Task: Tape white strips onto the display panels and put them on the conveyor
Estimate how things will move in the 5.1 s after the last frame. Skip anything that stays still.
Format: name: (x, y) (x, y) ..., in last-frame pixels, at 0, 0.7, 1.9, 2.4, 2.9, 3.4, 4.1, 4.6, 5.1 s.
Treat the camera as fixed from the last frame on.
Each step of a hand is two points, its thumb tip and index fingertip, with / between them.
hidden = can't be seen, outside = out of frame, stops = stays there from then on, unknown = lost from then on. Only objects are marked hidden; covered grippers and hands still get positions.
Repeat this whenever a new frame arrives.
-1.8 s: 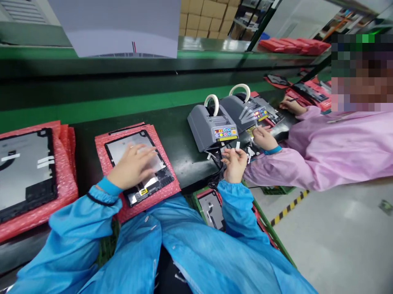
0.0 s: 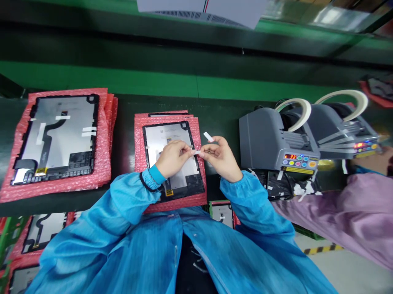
display panel on pink bubble wrap: (173, 160) (173, 160) (173, 160) (173, 160) (173, 160) (172, 163) (141, 158) (64, 138) (52, 138)
white tape strip: (196, 152) (194, 158) (82, 135) stops
white tape strip: (208, 136) (203, 141) (192, 151) (192, 153) (192, 154) (82, 130) stops
left hand: (193, 151)/(189, 156) (191, 156)/(187, 161) (187, 150)/(185, 154) (188, 150)/(184, 156) (190, 156)/(185, 155) (143, 157)/(142, 160) (87, 157)/(100, 149) (18, 133)/(30, 131) (104, 177)/(106, 151)
right hand: (199, 153)/(211, 143) (196, 157)/(206, 145) (194, 151)/(198, 153) (194, 152)/(195, 154) (202, 159)/(192, 155) (199, 149)/(198, 152) (162, 137)/(159, 126) (83, 140)/(97, 124) (224, 176)/(222, 175)

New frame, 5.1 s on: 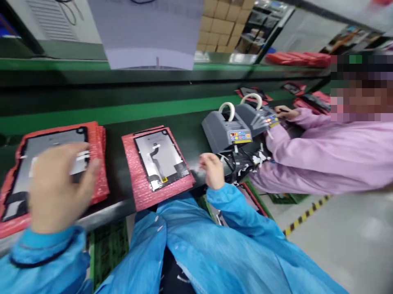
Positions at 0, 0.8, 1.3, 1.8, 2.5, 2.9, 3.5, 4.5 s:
white tape strip: hidden (240, 148) (237, 148) (184, 152) (177, 154) stops
white tape strip: hidden (256, 145) (255, 143) (195, 134) (182, 139) (182, 141) (181, 140) (176, 151)
left hand: (120, 168)/(119, 151) (192, 171)/(191, 168) (196, 155)/(195, 156) (182, 151)/(178, 155) (174, 153)/(173, 158) (175, 153)/(173, 159) (172, 153)/(170, 152) (173, 149)/(171, 154)
right hand: (201, 157)/(201, 159) (250, 148)/(253, 151) (236, 150)/(252, 149) (188, 149)/(197, 141) (179, 152)/(185, 143) (179, 154)/(185, 144) (179, 150)/(184, 144) (178, 150)/(180, 152)

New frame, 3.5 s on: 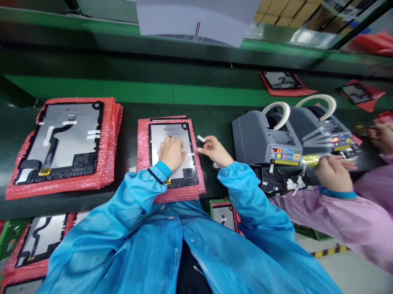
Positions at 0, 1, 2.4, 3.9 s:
display panel on pink bubble wrap: (173, 155) (173, 155) (171, 156) (66, 138)
white tape strip: (201, 139) (192, 150) (97, 129) (97, 129)
left hand: (185, 150)/(183, 149) (188, 146)/(184, 151) (141, 158)/(139, 156) (180, 159)/(182, 155)
right hand: (195, 149)/(203, 143) (194, 148)/(196, 151) (188, 151)/(192, 153) (282, 170)/(270, 174)

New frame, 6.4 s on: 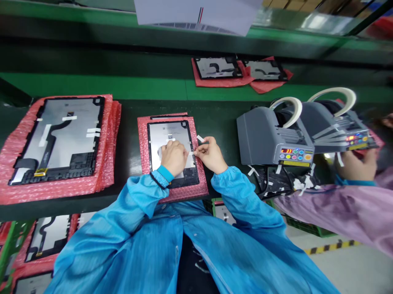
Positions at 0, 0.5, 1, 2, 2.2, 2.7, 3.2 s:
white tape strip: (200, 139) (199, 138) (191, 146) (190, 149) (188, 150) (188, 150) hidden
left hand: (187, 152)/(185, 155) (182, 150)/(180, 147) (185, 145)/(184, 149) (183, 148)/(182, 152) (183, 148)/(181, 147) (149, 152)/(148, 150) (151, 158)/(149, 161)
right hand: (194, 153)/(202, 143) (195, 149)/(202, 142) (194, 145)/(194, 146) (193, 146)/(195, 149) (201, 151)/(192, 146) (196, 146)/(196, 147) (184, 145)/(188, 139)

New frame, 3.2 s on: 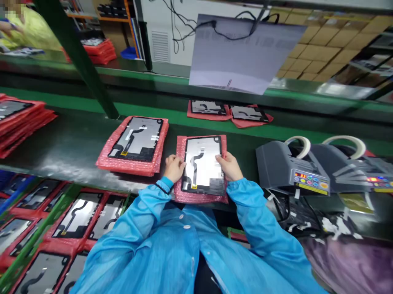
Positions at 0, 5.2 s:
display panel on pink bubble wrap: (203, 165) (31, 98)
display panel on pink bubble wrap: (248, 114) (147, 94)
left hand: (184, 163)/(183, 165) (145, 101)/(152, 111)
right hand: (214, 155)/(216, 153) (160, 91)/(161, 95)

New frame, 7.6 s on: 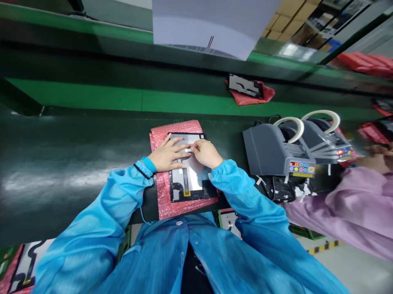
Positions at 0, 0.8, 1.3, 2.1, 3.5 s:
white tape strip: hidden (267, 184) (289, 184) (241, 176) (210, 165)
white tape strip: hidden (287, 178) (311, 183) (259, 165) (220, 152)
left hand: (188, 167)/(189, 156) (187, 160)/(190, 149) (206, 156)/(205, 148) (241, 174)/(233, 170) (206, 163)/(201, 166)
right hand: (193, 148)/(191, 152) (284, 181)/(270, 186) (311, 186)/(302, 186) (243, 177)/(258, 170) (212, 164)/(220, 154)

